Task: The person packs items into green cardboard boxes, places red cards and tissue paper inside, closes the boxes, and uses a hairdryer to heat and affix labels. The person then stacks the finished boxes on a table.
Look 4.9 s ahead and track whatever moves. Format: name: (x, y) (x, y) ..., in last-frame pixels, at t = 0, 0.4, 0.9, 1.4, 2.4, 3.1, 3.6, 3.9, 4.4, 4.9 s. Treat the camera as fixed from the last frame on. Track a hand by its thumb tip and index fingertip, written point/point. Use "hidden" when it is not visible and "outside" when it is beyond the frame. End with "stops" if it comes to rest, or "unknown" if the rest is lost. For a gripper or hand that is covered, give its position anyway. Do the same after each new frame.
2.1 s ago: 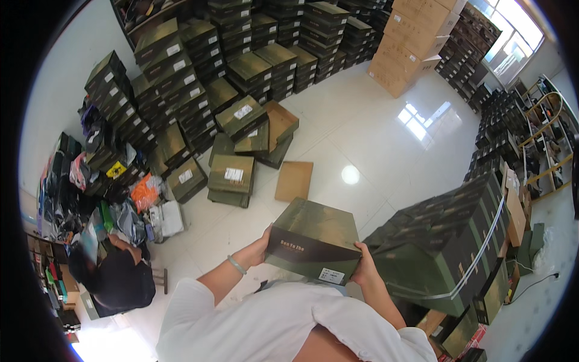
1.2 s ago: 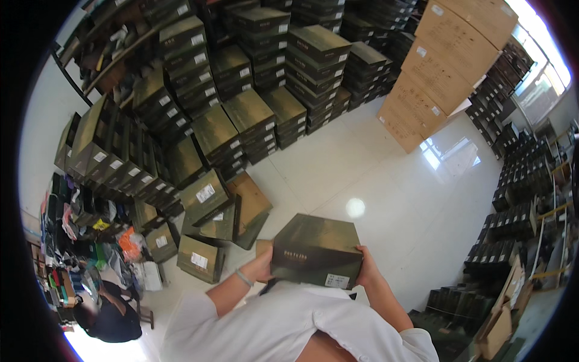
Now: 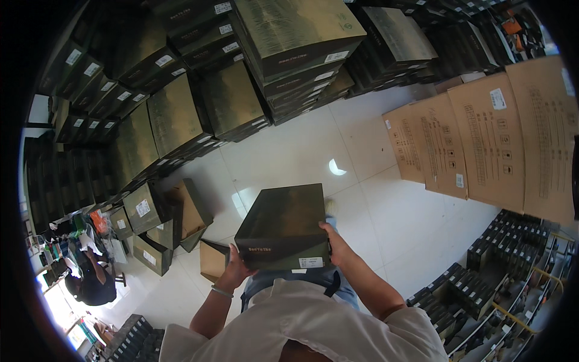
green shoebox with white label: (283, 228) (302, 214) (296, 217) (289, 211) (280, 212) (254, 222) (197, 205) (189, 183) (140, 125) (177, 122)
left hand: (230, 243)/(255, 246) (265, 247)/(286, 242) (286, 253)/(303, 247) (282, 243)/(291, 236) (274, 242)/(280, 235) (239, 262)/(248, 247) (188, 253)/(191, 245) (173, 204)/(169, 204) (114, 170)/(113, 172) (162, 176)/(170, 173)
right hand: (322, 221)/(310, 227) (333, 198)/(328, 211) (328, 195)/(330, 204) (318, 190)/(321, 196) (306, 191)/(309, 201) (269, 192)/(277, 202) (226, 212)/(220, 185) (226, 186)/(226, 176) (164, 107)/(171, 96) (213, 149)/(215, 146)

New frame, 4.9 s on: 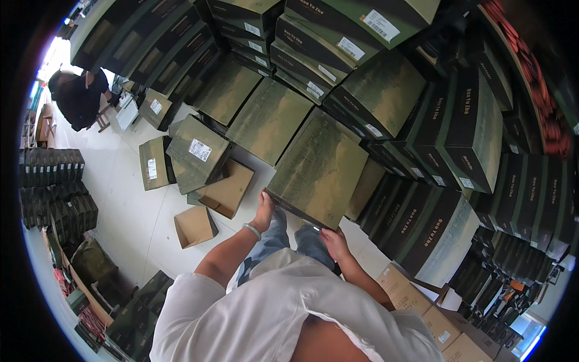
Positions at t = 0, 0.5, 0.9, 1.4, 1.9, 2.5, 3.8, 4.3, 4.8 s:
green shoebox with white label: (318, 170) (324, 151) (324, 151) (324, 151) hidden hidden hidden hidden hidden
green shoebox: hidden hidden hidden hidden (78, 304) (78, 304) (73, 304) (77, 307) (96, 272)
left hand: (264, 189)/(268, 186) (265, 199)/(265, 195) (225, 282)/(227, 279) (257, 316)/(258, 314) (186, 313)/(189, 311) (88, 316)/(86, 316) (76, 302)/(78, 312) (77, 297)/(79, 309) (87, 268)/(90, 253)
right hand: (323, 231)/(324, 226) (336, 221)/(339, 211) (352, 224)/(349, 219) (239, 206)/(237, 198) (191, 219)/(193, 213) (111, 272)/(111, 269) (77, 218)/(79, 216) (77, 237)/(78, 236) (88, 261)/(90, 260)

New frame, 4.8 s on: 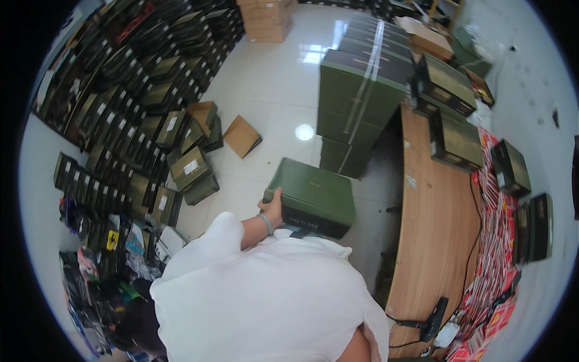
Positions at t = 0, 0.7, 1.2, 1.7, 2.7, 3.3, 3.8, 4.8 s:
green shoebox: (311, 197) (176, 165) (173, 161) stops
white plastic strap: (372, 62) (372, 62) (372, 62) (369, 69) (349, 29) (264, 107) hidden hidden
left hand: (281, 189)/(266, 200) (183, 169)/(194, 179) (288, 118)/(288, 118) (364, 104)/(352, 102) (237, 102)/(233, 104) (272, 88)/(268, 91) (301, 97)/(299, 101) (427, 138)/(433, 137)
right hand: (365, 280)/(366, 279) (350, 233)/(360, 233) (365, 218)/(378, 219) (373, 173)/(376, 170) (381, 211)/(383, 210) (364, 179)/(368, 182) (358, 195)/(363, 197) (465, 156)/(476, 164)

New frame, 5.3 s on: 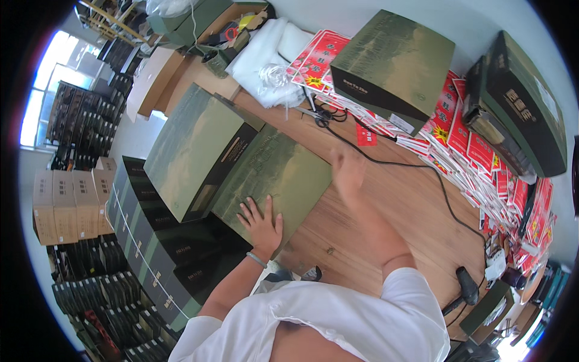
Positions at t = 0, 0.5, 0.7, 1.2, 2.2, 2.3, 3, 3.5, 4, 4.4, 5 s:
black-handled scissors: (316, 112) (323, 114) (336, 117) (238, 228) hidden hidden (220, 236) (169, 240) (153, 220) stops
left hand: (279, 215)/(267, 197) (280, 214)/(274, 198) (275, 218)/(274, 204) (161, 312)/(157, 308) (207, 289)/(216, 284) (208, 289)/(216, 284) (196, 307)/(195, 302) (189, 320)/(182, 315) (180, 301)/(170, 297) stops
right hand: (329, 156)/(337, 145) (335, 124)/(342, 116) (346, 129)/(354, 117) (248, 233)/(248, 221) (241, 226)/(243, 229) (244, 228)/(245, 230) (235, 239)/(237, 236) (184, 241)/(167, 231) (164, 218)/(150, 210) (161, 208)/(150, 206) (156, 211)/(146, 207)

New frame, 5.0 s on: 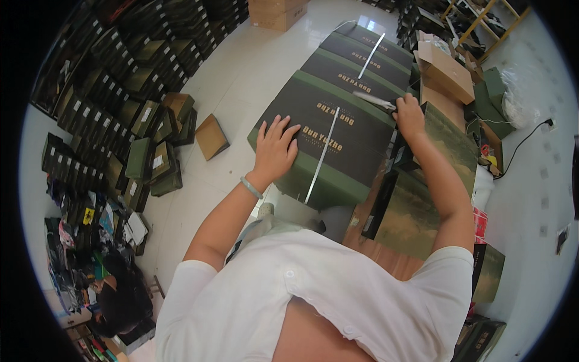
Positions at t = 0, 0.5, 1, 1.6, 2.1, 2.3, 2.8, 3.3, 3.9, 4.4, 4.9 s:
black-handled scissors: (382, 103) (311, 224) (314, 217) (304, 209) (307, 206) (305, 205) (263, 242) (281, 246) (436, 266) hidden hidden
left hand: (293, 141)/(297, 126) (241, 205)/(240, 194) (215, 284)/(216, 283) (241, 288)/(243, 286) (242, 293)/(244, 291) (243, 291)/(244, 289) (240, 260)/(241, 256) (288, 237)/(294, 238) (342, 238)/(352, 234) (294, 131)/(304, 117) (257, 106)/(258, 107)
right hand: (395, 114)/(402, 105) (328, 237)/(337, 226) (321, 226)/(332, 220) (311, 216)/(321, 209) (315, 212)/(323, 208) (312, 212)/(318, 212) (269, 252)/(275, 251) (277, 257)/(282, 251) (424, 269)/(426, 268) (441, 240)/(447, 236) (376, 190)/(386, 195)

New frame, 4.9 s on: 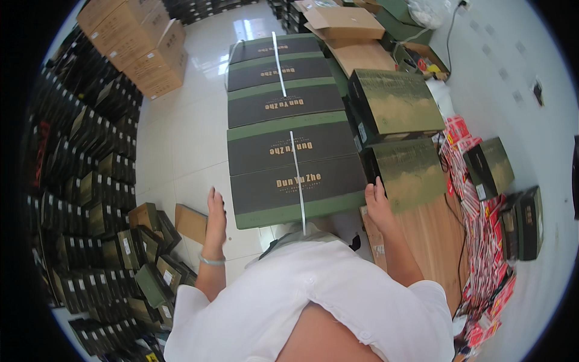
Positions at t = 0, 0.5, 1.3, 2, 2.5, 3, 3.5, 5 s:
green shoebox: (299, 192) (305, 217) (439, 299) (412, 267) (426, 258) (426, 258) (426, 258) (431, 255)
white plastic strap: (299, 184) (299, 184) (299, 184) (299, 184) (299, 184) (346, 301) (311, 232) hidden
left hand: (215, 191)/(215, 187) (224, 233)/(248, 224) (399, 302)/(407, 276) (400, 235)/(395, 239) (384, 236)/(381, 232) (338, 305)/(335, 301) (312, 248)/(312, 242) (385, 229)/(388, 224)
right hand: (365, 183)/(374, 176) (375, 229)/(375, 220) (435, 336)/(444, 329) (410, 307)/(404, 299) (425, 303)/(419, 297) (420, 300)/(415, 294) (415, 299)/(412, 293) (472, 261)/(476, 260)

